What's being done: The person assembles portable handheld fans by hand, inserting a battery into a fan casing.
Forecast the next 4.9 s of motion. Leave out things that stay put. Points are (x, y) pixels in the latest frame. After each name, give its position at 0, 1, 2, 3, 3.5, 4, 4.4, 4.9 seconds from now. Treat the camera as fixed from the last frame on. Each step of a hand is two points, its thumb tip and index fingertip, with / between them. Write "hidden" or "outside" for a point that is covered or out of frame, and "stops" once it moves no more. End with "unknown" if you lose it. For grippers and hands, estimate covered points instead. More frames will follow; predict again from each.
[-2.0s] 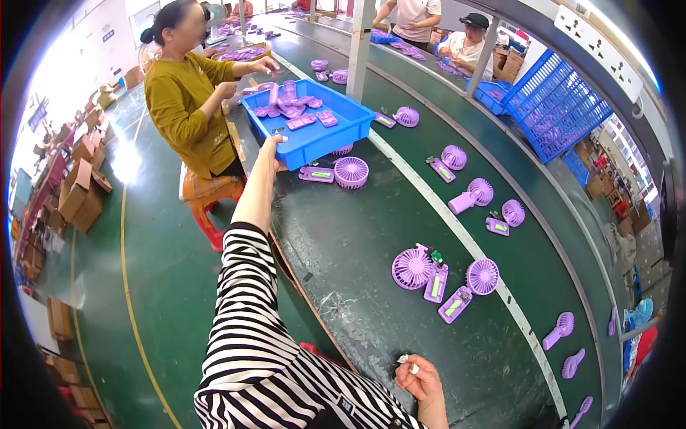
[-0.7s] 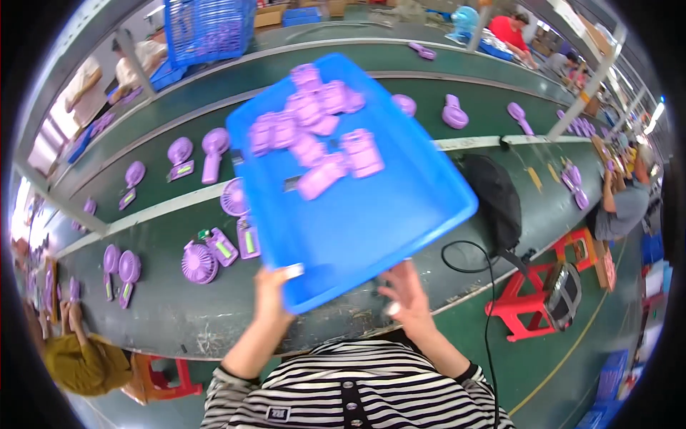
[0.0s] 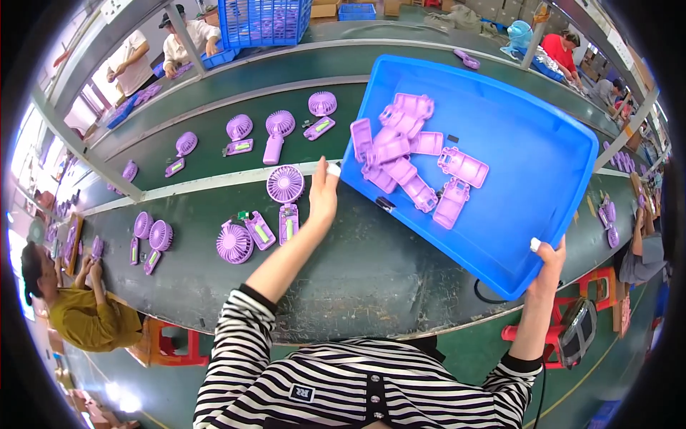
blue plastic tray: (472, 172) (490, 158) (380, 153) (574, 188) (584, 218) (577, 218) stops
pile of purple handle covers: (409, 156) (380, 218) stops
left hand: (339, 171)/(326, 158) (335, 123)/(347, 126) (282, 170)/(292, 168) (378, 176)/(379, 175) (302, 233)/(305, 229) (308, 234)/(312, 229) (343, 248)/(345, 237) (283, 201)/(273, 194)
right hand: (537, 244)/(545, 214) (558, 268)/(581, 239) (444, 332)/(455, 316) (577, 283)/(575, 275) (592, 268)/(588, 267) (523, 328)/(521, 335) (430, 333)/(429, 330) (327, 283)/(318, 266)

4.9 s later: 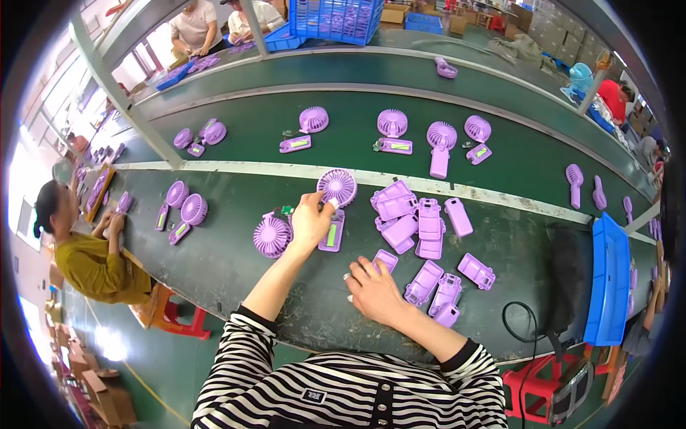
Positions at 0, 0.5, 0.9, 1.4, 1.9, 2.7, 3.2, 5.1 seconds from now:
purple handheld fan: (336, 204) (336, 204) (336, 204) (336, 204) (336, 204) (333, 254) (371, 292) (367, 285)
purple fan with open casing and green circuit board: (279, 234) (250, 231) (260, 233) stops
purple fan with open battery casing: (307, 128) (307, 128) (307, 128) (300, 139) (214, 224) (212, 244) stops
purple handle cover: hidden hidden hidden hidden hidden hidden (439, 320) (376, 313)
left hand: (330, 202)/(320, 194) (285, 195)/(284, 199) (297, 148)/(293, 131) (273, 145)/(273, 142) (216, 239)/(205, 221) (340, 262)/(352, 267) (370, 303)/(376, 303) (362, 278)/(385, 287)
right hand: (357, 296)/(352, 277) (393, 281)/(389, 263) (367, 313)/(365, 297) (382, 312)/(383, 299) (339, 256)/(366, 225) (347, 292)/(368, 254) (384, 315)/(382, 308) (377, 335)/(390, 303)

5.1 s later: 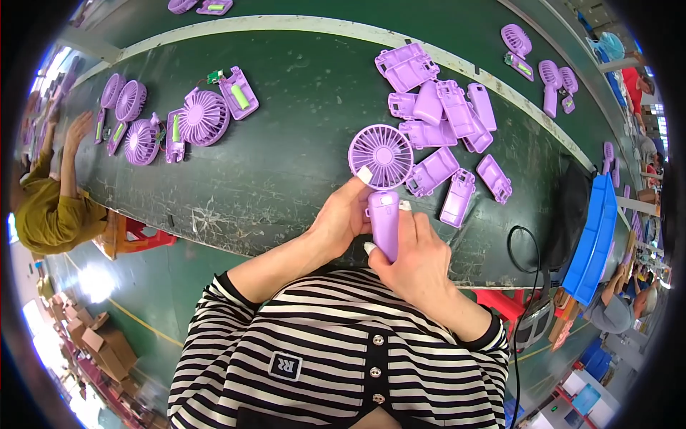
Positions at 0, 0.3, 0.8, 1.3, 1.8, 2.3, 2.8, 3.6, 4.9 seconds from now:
purple handheld fan: (383, 187) (383, 186) (385, 186) (383, 182) (383, 179) (380, 180) (381, 181) (488, 25) (570, 84)
purple fan head with wired battery casing: (190, 0) (190, 0) (190, 0) (190, 0) (190, 0) (190, 0) (190, 0) (190, 0) (380, 204)
purple handle cover: (384, 223) (384, 222) (385, 222) (388, 222) (397, 222) (394, 220) (396, 221) hidden (571, 100)
left hand: (363, 169)/(389, 182) (367, 168)/(392, 183) (368, 170)/(392, 185) (387, 191)/(390, 194) (382, 188)/(388, 186) (379, 191)/(385, 189) (386, 204)/(392, 189) (345, 203)/(351, 188) (293, 180)/(306, 163)
right hand: (380, 250)/(401, 209) (383, 245)/(402, 211) (377, 245)/(404, 209) (378, 243)/(403, 208) (378, 226)/(379, 232) (373, 223)/(372, 213) (378, 223)/(379, 212) (472, 21)/(486, 16) (455, 234)/(457, 219)

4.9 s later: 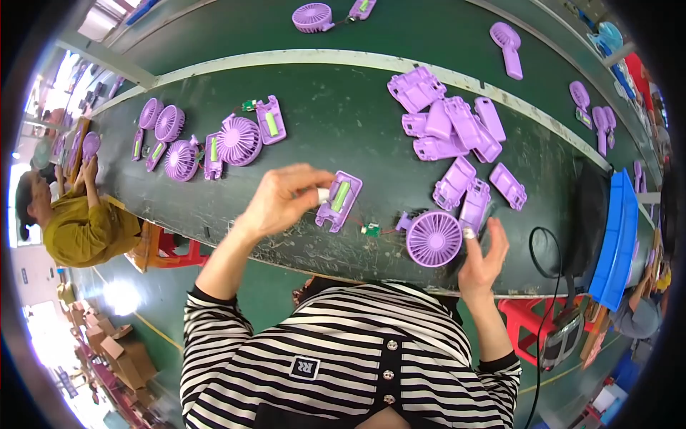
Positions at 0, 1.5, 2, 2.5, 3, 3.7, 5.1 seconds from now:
purple fan head with wired battery casing: (405, 225) (429, 221) (429, 207) (424, 199) (408, 188) (413, 190) (398, 175)
left hand: (320, 196)/(331, 181) (402, 204)/(406, 205) (421, 234)/(424, 222) (421, 213)/(420, 209) (406, 195)/(406, 203) (394, 222)/(413, 209) (388, 174)/(401, 184)
right hand: (472, 243)/(473, 228) (462, 177)/(451, 170) (439, 151)/(432, 150) (431, 143)/(427, 141) (425, 230)/(419, 216) (430, 225)/(430, 219) (421, 199)/(421, 191)

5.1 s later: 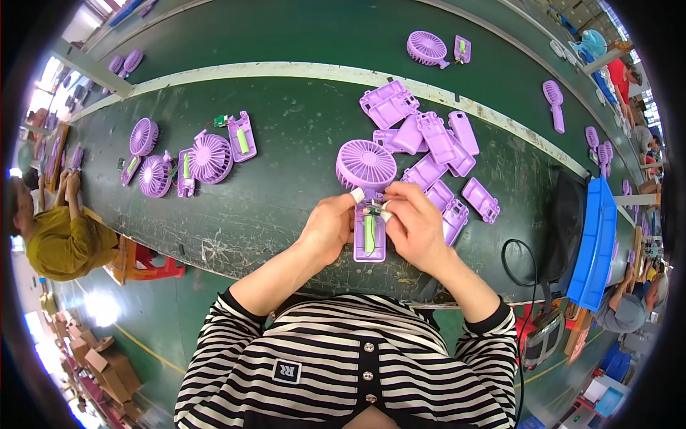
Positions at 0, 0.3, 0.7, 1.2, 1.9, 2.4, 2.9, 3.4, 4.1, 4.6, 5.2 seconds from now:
purple fan head with wired battery casing: (368, 193) (366, 193) (364, 195) (363, 196) (361, 195) (363, 202) (362, 204) (357, 204) (369, 206) stops
left hand: (358, 191)/(372, 199) (354, 189)/(369, 195) (349, 191)/(366, 198) (348, 192)/(365, 198) (362, 208)/(367, 210) (362, 218)/(368, 218) (359, 219)/(364, 218) (352, 223)/(359, 219) (354, 219)/(366, 219) (359, 235)/(367, 222) (365, 220)/(369, 221)
right hand: (391, 216)/(392, 208) (392, 206)/(388, 199) (387, 206)/(384, 199) (384, 210)/(380, 201) (378, 222)/(378, 214) (377, 228)/(378, 223) (375, 231)/(377, 226) (367, 237)/(371, 228) (383, 230)/(381, 224) (380, 236)/(378, 229) (380, 235)/(379, 230)

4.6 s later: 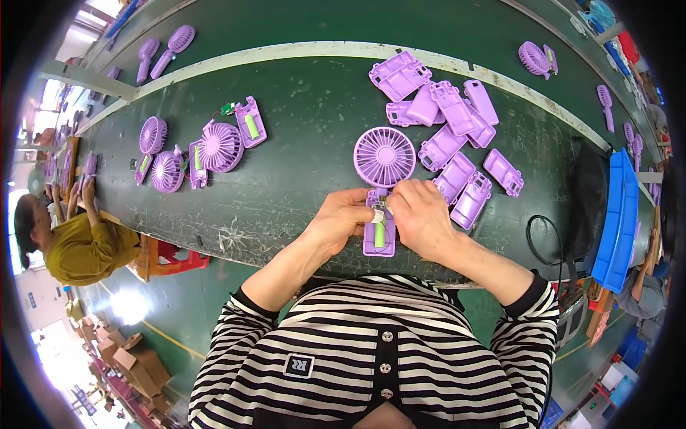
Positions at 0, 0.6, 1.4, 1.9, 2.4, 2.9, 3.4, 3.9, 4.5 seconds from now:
purple fan head with wired battery casing: (383, 186) (383, 186) (365, 170) (369, 173) (380, 192) (369, 184) (367, 185) (371, 187) (380, 188)
purple handle cover: (451, 108) (451, 108) (451, 108) (451, 108) (451, 108) (448, 100) (427, 155) (418, 217) (429, 222)
left hand: (377, 213)/(385, 200) (382, 197)/(387, 198) (372, 189)/(376, 177) (371, 192)/(376, 181) (377, 212)/(384, 203) (369, 197)/(375, 197) (370, 199)/(377, 198) (372, 199)/(378, 197) (380, 198)/(387, 198)
right hand: (399, 214)/(396, 206) (399, 212)/(398, 207) (395, 208)/(404, 174) (409, 215)/(402, 192) (397, 249)/(376, 237) (454, 133)/(458, 101) (450, 176)/(447, 144) (422, 244)/(432, 210) (426, 244)/(446, 208)

